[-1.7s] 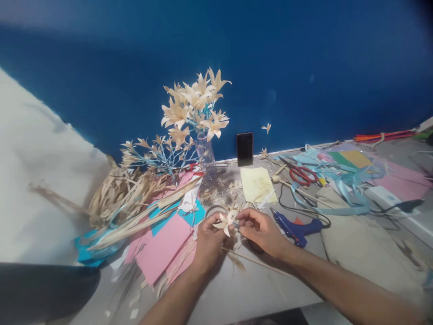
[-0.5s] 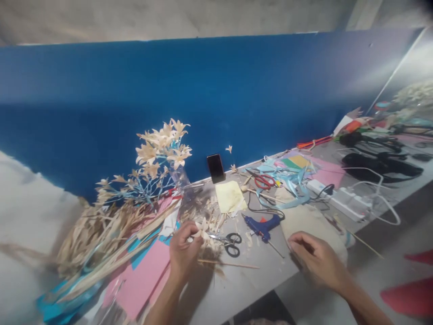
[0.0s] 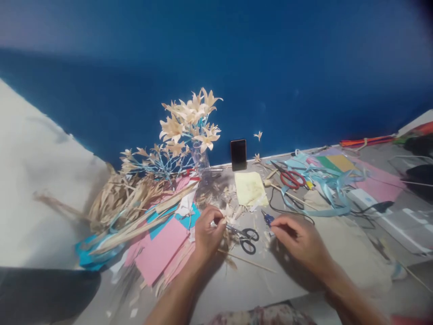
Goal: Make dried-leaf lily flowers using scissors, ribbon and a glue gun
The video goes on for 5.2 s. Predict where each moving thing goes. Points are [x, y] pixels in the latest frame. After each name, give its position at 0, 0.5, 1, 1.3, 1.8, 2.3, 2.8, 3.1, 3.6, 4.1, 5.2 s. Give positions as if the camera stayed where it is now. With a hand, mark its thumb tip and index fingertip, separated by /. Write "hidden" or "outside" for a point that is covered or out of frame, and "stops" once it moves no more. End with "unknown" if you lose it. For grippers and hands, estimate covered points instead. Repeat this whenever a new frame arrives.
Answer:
dried-leaf lily flower: [222, 219] [229, 227] [234, 229] [235, 233] [229, 221] [230, 219] [234, 224] [231, 224] [235, 227] [236, 232] [237, 220]
left hand: [220, 220]/[222, 226] [225, 224]/[227, 232] [230, 227]/[230, 236] [232, 230]/[232, 238] [223, 226]/[226, 227] [229, 224]/[232, 223] [240, 226]/[234, 222] [244, 230]/[231, 208] [246, 234]/[236, 209] [249, 240]/[242, 213] [243, 227]/[241, 230]
right hand: [273, 227]/[272, 231] [236, 224]/[235, 231] [239, 227]/[238, 234] [242, 223]/[242, 232] [256, 199]/[256, 206] [252, 207]/[251, 212] [245, 224]/[241, 224] [243, 227]/[239, 226] [244, 232]/[245, 237] [242, 237]/[244, 240] [243, 227]/[246, 232]

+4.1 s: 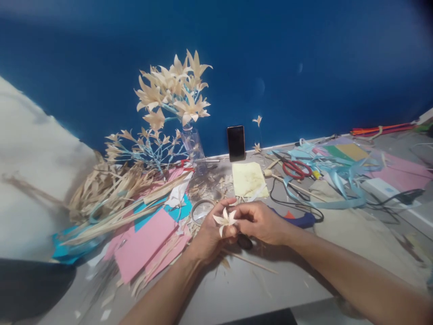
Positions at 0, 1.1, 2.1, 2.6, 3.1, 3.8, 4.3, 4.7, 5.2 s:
dried-leaf lily flower: [226, 221] [229, 208] [227, 213] [228, 216] [227, 213] [238, 196] [228, 208] [228, 214] [226, 212]
left hand: [239, 230]/[235, 201] [235, 216]/[233, 220] [232, 218]/[233, 222] [232, 215]/[233, 224] [234, 216]/[229, 202] [229, 214]/[234, 221] [233, 217]/[232, 222] [232, 220]/[231, 220] [230, 217]/[225, 219]
right hand: [233, 228]/[235, 231] [235, 217]/[238, 222] [230, 221]/[240, 227] [230, 218]/[235, 220] [232, 212]/[235, 216] [239, 195]/[241, 203] [230, 219]/[237, 224] [233, 223]/[234, 223] [234, 222]/[236, 225]

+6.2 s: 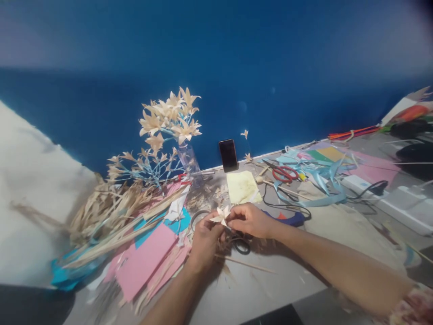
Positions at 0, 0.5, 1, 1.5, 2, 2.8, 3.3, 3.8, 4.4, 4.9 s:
dried-leaf lily flower: [223, 216] [224, 216] [223, 218] [222, 218] [222, 217] [227, 215] [235, 203] [256, 169] [224, 215] [205, 204]
left hand: [228, 220]/[227, 223] [229, 224]/[230, 223] [229, 225]/[227, 221] [222, 222]/[224, 225] [223, 222]/[223, 225] [233, 225]/[227, 214] [213, 213]/[214, 221] [188, 202]/[187, 204] [220, 219]/[223, 222] [210, 207]/[209, 217]
right hand: [230, 226]/[231, 228] [228, 220]/[231, 225] [227, 221]/[229, 225] [228, 214]/[229, 218] [227, 220]/[230, 224] [228, 214]/[233, 218] [230, 209]/[237, 215] [258, 170]/[261, 175] [228, 211]/[234, 218] [247, 177]/[249, 183]

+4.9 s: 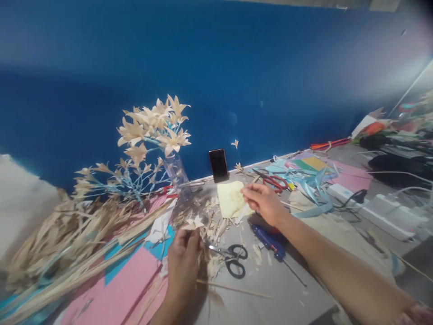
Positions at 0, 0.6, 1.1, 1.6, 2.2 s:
dried-leaf lily flower: [194, 224] [160, 221] [156, 221] [164, 217] [119, 225]
black-handled scissors: [229, 257] [229, 257] [229, 257] [229, 257] [219, 252]
left hand: [200, 227]/[198, 239] [170, 221]/[174, 226] [171, 222]/[170, 229] [179, 220]/[172, 230] [131, 224]/[131, 231]
right hand: [240, 191]/[242, 197] [210, 208]/[210, 206] [231, 179]/[231, 182] [267, 181]/[265, 184] [220, 258]/[227, 253]

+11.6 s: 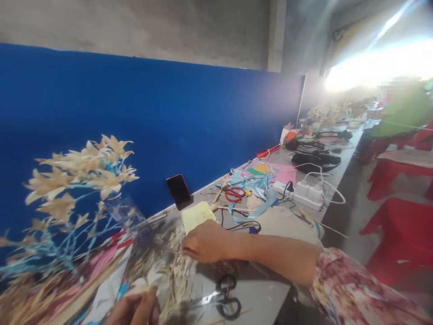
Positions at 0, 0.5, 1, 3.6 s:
dried-leaf lily flower: hidden [128, 288] [97, 302] hidden
right hand: [185, 253]/[193, 255] [215, 191]/[215, 198] [200, 234]/[203, 238] [115, 234]/[131, 231]

